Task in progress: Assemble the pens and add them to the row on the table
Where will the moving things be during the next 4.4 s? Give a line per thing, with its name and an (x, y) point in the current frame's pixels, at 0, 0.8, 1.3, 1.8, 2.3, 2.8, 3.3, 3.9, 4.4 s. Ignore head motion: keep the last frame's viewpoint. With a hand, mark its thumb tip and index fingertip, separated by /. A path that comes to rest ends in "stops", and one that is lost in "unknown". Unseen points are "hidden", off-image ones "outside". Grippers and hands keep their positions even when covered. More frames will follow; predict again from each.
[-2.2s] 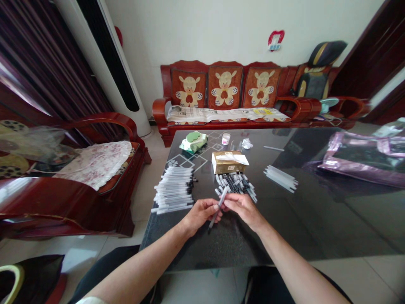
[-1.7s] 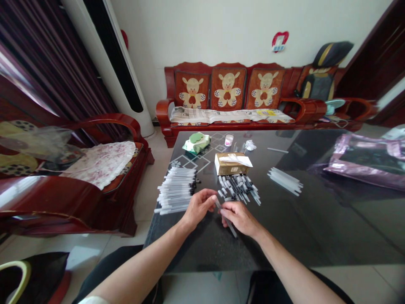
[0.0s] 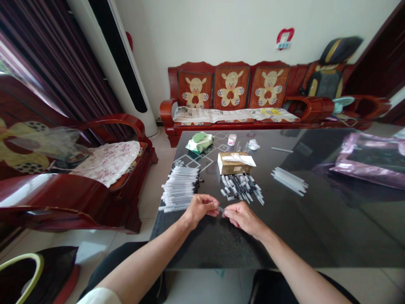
translucent white pen: (221, 209) (220, 206) (223, 208) (222, 210) (226, 211) (222, 198) (192, 212) (180, 212) (180, 212)
left hand: (220, 203)/(220, 204) (217, 197)/(220, 204) (217, 201)/(216, 212) (219, 205)/(217, 215) (219, 205)/(218, 215) (199, 184)/(201, 180) (193, 181)/(196, 175) (207, 215)/(209, 211) (207, 210)/(212, 208)
right hand: (226, 210)/(229, 221) (224, 209)/(228, 219) (228, 210)/(234, 221) (227, 212)/(233, 224) (231, 212)/(230, 220) (238, 202)/(236, 206) (210, 211)/(209, 212) (224, 204)/(220, 206) (277, 188)/(276, 185)

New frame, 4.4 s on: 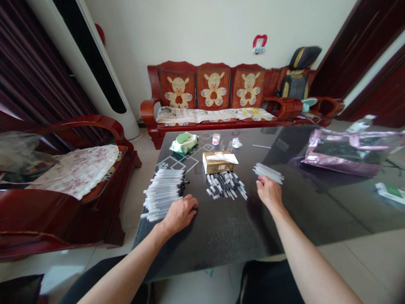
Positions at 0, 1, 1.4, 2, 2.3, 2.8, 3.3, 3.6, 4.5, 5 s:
translucent white pen barrel: hidden (262, 182) (224, 199) (203, 206) (201, 202) (200, 200) (200, 201) (200, 202) (192, 192) (185, 186)
thin pen refill: hidden hidden hidden hidden hidden hidden hidden (239, 189) (228, 197) (226, 211)
left hand: (193, 212)/(198, 208) (212, 223)/(216, 224) (210, 205)/(212, 200) (207, 202)/(207, 206) (201, 195)/(202, 201) (199, 193)/(201, 199) (200, 195)/(202, 200) (201, 195)/(202, 200) (192, 187)/(194, 190) (182, 180)/(185, 182)
right hand: (257, 182)/(257, 179) (270, 191)/(269, 192) (229, 207)/(229, 206) (212, 217)/(212, 218) (228, 196)/(225, 198) (223, 195)/(222, 197) (240, 187)/(238, 184) (239, 190)/(239, 192) (232, 201)/(232, 203) (229, 211)/(230, 213)

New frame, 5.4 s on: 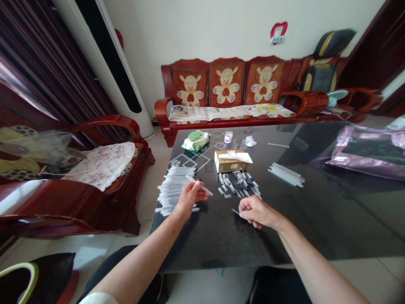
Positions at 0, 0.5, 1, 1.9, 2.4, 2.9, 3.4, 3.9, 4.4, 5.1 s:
translucent white pen barrel: (200, 186) (200, 186) (214, 198) (213, 197) stops
left hand: (201, 182)/(203, 184) (203, 183)/(204, 186) (214, 194)/(217, 197) (214, 195)/(215, 195) (213, 193)/(213, 193) stops
right hand: (241, 214)/(242, 215) (239, 213)/(240, 215) (233, 208)/(235, 211) (232, 202)/(230, 201) (231, 202)/(230, 200) (230, 202)/(230, 200) (230, 203)/(230, 200) (229, 202)/(229, 201) (229, 198)/(228, 205) (228, 199)/(227, 203)

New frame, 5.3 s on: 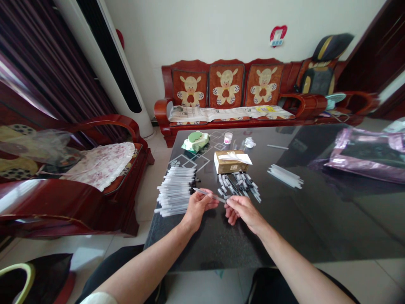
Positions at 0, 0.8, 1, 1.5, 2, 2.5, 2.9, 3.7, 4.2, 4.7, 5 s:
translucent white pen barrel: (211, 195) (211, 196) (211, 196) (212, 196) (212, 196) (212, 196) (214, 202) (222, 188) (217, 192) (224, 193) (220, 194)
small pen tip: hidden hidden hidden hidden hidden hidden hidden hidden (218, 206) (204, 187) (205, 188)
left hand: (212, 194)/(211, 193) (212, 194)/(211, 193) (212, 194)/(212, 193) (213, 194)/(212, 193) (213, 194)/(212, 194) (213, 194)/(213, 195) (218, 201)/(218, 200) (219, 210)/(225, 202) (218, 210)/(218, 210) (202, 185)/(202, 184) (204, 187)/(204, 185)
right hand: (228, 199)/(226, 206) (228, 198)/(226, 207) (227, 201)/(226, 205) (228, 199)/(227, 206) (228, 200)/(226, 206) (227, 201)/(226, 209) (225, 205)/(226, 213) (229, 194)/(229, 197) (224, 200)/(224, 203) (237, 199)/(234, 199) (235, 201)/(232, 201)

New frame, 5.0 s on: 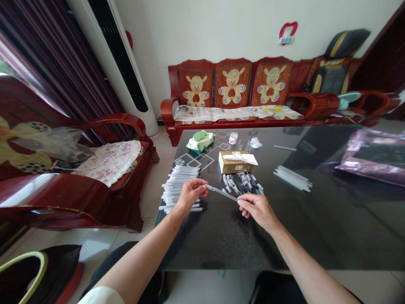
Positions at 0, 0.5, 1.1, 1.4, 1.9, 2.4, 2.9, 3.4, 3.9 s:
translucent white pen barrel: (224, 194) (222, 196) (219, 198) (218, 199) (218, 201) (221, 207) (187, 183) hidden hidden
left hand: (209, 186)/(208, 184) (210, 186)/(210, 186) (211, 188)/(214, 187) (209, 189)/(212, 187) (210, 191)/(213, 189) (218, 204)/(221, 203) (182, 183)/(184, 183) (174, 187)/(177, 186) (202, 191)/(207, 186)
right hand: (239, 201)/(236, 201) (235, 202)/(232, 204) (227, 207)/(226, 210) (225, 206)/(224, 213) (226, 204)/(224, 215) (226, 208)/(227, 214) (241, 198)/(238, 202) (258, 190)/(255, 193) (269, 186)/(267, 186)

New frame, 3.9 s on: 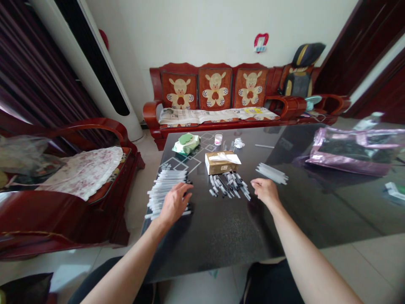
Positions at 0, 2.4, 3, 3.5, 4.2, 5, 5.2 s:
translucent white pen barrel: (265, 146) (262, 150) (264, 163) stops
translucent white pen barrel: hidden hidden hidden hidden (259, 175) (216, 198) (211, 192)
pile of empty pen barrels: (272, 174) (272, 174) (263, 180) (260, 183) (264, 184) stops
right hand: (253, 183)/(251, 183) (268, 161)/(268, 165) (267, 174)/(266, 173) (264, 177)/(260, 174) (257, 175)/(256, 172) (222, 198)/(219, 200) (238, 187)/(236, 190)

